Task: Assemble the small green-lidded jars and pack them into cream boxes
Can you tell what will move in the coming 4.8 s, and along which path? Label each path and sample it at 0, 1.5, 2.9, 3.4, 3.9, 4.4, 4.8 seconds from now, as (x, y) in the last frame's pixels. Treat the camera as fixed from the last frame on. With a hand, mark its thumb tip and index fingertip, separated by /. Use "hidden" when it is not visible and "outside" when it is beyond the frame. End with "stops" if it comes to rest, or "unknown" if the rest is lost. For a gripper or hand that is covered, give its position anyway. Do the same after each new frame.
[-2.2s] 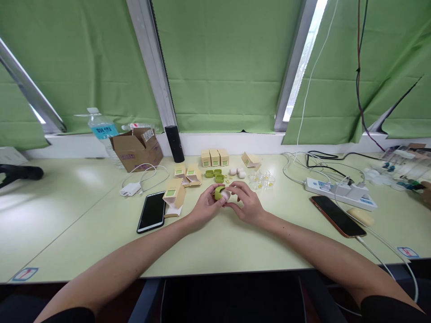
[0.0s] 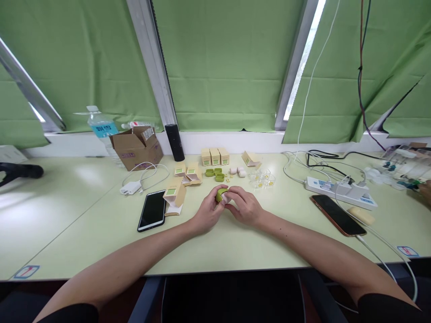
green jar lid: (221, 195) (220, 194) (214, 183) (215, 183) (224, 193) (225, 196) (226, 199)
white jar insert: (225, 198) (222, 198) (218, 185) (221, 185) hidden hidden hidden
clear plastic jar: (256, 182) (256, 182) (254, 183) (231, 194) (226, 201) (225, 203) (227, 205)
left hand: (228, 197)/(229, 188) (228, 200)/(230, 191) (219, 190)/(214, 177) (219, 191)/(217, 177) (221, 199)/(225, 188) (224, 203)/(226, 193) (224, 203)/(226, 193)
right hand: (227, 202)/(223, 196) (225, 205)/(220, 194) (256, 189)/(259, 189) (235, 201)/(233, 187) (225, 207)/(227, 189) (224, 210)/(227, 188) (224, 211)/(226, 189)

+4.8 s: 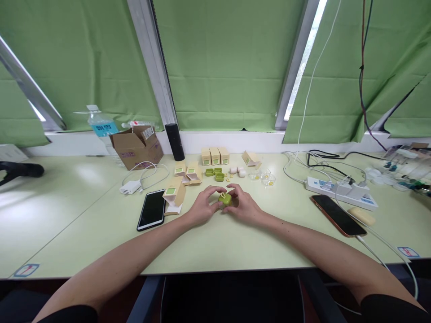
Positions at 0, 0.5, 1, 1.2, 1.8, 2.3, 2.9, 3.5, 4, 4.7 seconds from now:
green jar lid: (226, 198) (226, 199) (229, 189) (233, 186) stops
clear plastic jar: (226, 205) (226, 206) (229, 196) (233, 192) (234, 192) hidden hidden hidden hidden hidden
small cream box: (174, 192) (174, 192) (174, 192) (174, 192) (176, 197) (197, 177) (227, 181) (228, 185) stops
left hand: (224, 202)/(226, 193) (221, 200)/(225, 190) (216, 195)/(220, 187) (217, 197)/(222, 191) (185, 180)/(174, 174) (195, 182)/(194, 173) (221, 199)/(221, 178) (224, 198)/(227, 186) (222, 198)/(224, 186) unknown
right hand: (224, 211)/(226, 188) (230, 208)/(226, 189) (234, 195)/(232, 189) (238, 190)/(236, 186) (237, 193)/(234, 184) (230, 203)/(222, 195) (230, 205)/(220, 190) (232, 199)/(229, 187) stops

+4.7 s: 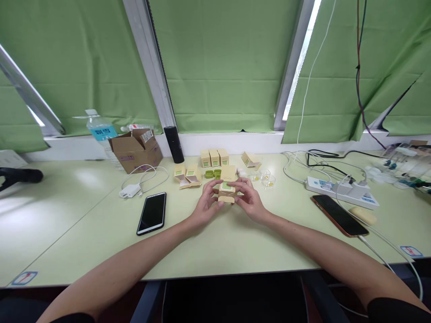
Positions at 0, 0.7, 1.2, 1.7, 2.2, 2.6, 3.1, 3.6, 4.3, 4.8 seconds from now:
green jar lid: (234, 187) (234, 187) (234, 187) (234, 187) (234, 187) (234, 187) (241, 177) (228, 196) (228, 196) (227, 199)
clear plastic jar: hidden hidden hidden hidden (234, 193) (234, 193) (239, 184) hidden hidden hidden
small cream box: (228, 187) (225, 186) (226, 185) (220, 185) (215, 192) (217, 193) (221, 196) (227, 203) stops
right hand: (232, 197)/(228, 186) (228, 205)/(225, 189) (230, 199)/(225, 190) (228, 207)/(218, 194) (235, 193)/(237, 175) (236, 193)/(236, 179) (240, 185)/(241, 174) (230, 204)/(225, 189) (231, 199)/(228, 194) (232, 195)/(230, 198)

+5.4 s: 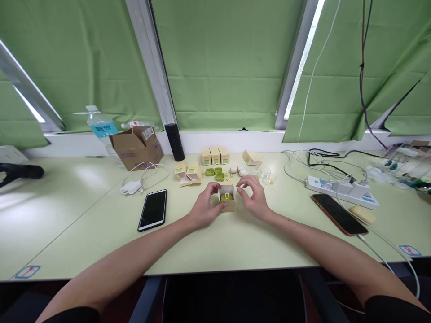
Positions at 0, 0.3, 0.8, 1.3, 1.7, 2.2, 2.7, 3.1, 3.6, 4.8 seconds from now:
small cream box: (227, 200) (226, 200) (227, 200) (227, 200) (226, 200) (226, 200) (227, 200) (226, 200) (226, 200) (234, 187)
left hand: (225, 201)/(221, 191) (218, 192)/(217, 187) (219, 191)/(221, 185) (223, 192)/(219, 181) (222, 192)/(222, 188) (218, 199)/(222, 195) (220, 199)/(221, 200) (217, 199)/(221, 203) (211, 195)/(217, 188) (214, 196)/(218, 193)
right hand: (239, 187)/(237, 188) (236, 189)/(233, 191) (237, 190)/(233, 191) (234, 195)/(228, 197) (233, 195)/(234, 188) (234, 196)/(231, 196) (234, 198)/(230, 200) (235, 200)/(230, 204) (232, 213)/(231, 218) (236, 191)/(234, 180)

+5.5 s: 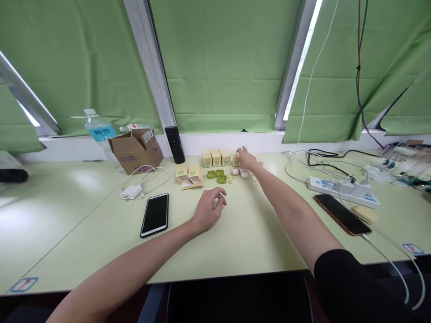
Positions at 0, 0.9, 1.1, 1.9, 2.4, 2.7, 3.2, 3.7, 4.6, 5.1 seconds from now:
green jar lid: (222, 179) (222, 179) (222, 179) (222, 179) (221, 177) (218, 177) (214, 180) (216, 186) (221, 193) (225, 199)
small yellow ring handle: (230, 182) (230, 182) (230, 182) (230, 182) (230, 182) (229, 181) (229, 180) (230, 182) (232, 193) (228, 199)
left hand: (220, 200)/(226, 197) (222, 201)/(229, 200) (223, 201)/(229, 201) (220, 196)/(224, 186) (228, 181)/(226, 182) (219, 183)/(219, 181) (212, 185)/(211, 187) (216, 193)/(213, 187) (219, 199)/(224, 188) (225, 204)/(227, 194)

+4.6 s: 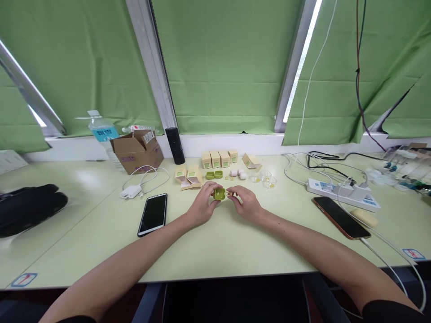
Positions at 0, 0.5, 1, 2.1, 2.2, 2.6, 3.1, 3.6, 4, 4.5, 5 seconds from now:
green jar lid: (219, 194) (223, 200) (224, 201) (224, 201) (224, 201) (222, 199) (224, 196) stops
small yellow ring handle: (230, 194) (226, 200) hidden hidden hidden hidden hidden hidden hidden (218, 196) (218, 195)
left hand: (217, 200)/(222, 189) (223, 205)/(225, 195) (224, 206)/(225, 197) (225, 207)/(225, 198) (224, 207)/(225, 199) (224, 204)/(222, 197) (223, 202)/(219, 194) (224, 195)/(221, 198) (226, 198)/(221, 200) (222, 196)/(219, 198) (219, 194)/(220, 192)
right hand: (230, 195)/(225, 193) (229, 198)/(224, 201) (231, 201)/(225, 203) (231, 201)/(226, 206) (231, 201)/(226, 206) (229, 200)/(226, 203) (228, 202)/(224, 191) (228, 202)/(225, 199) stops

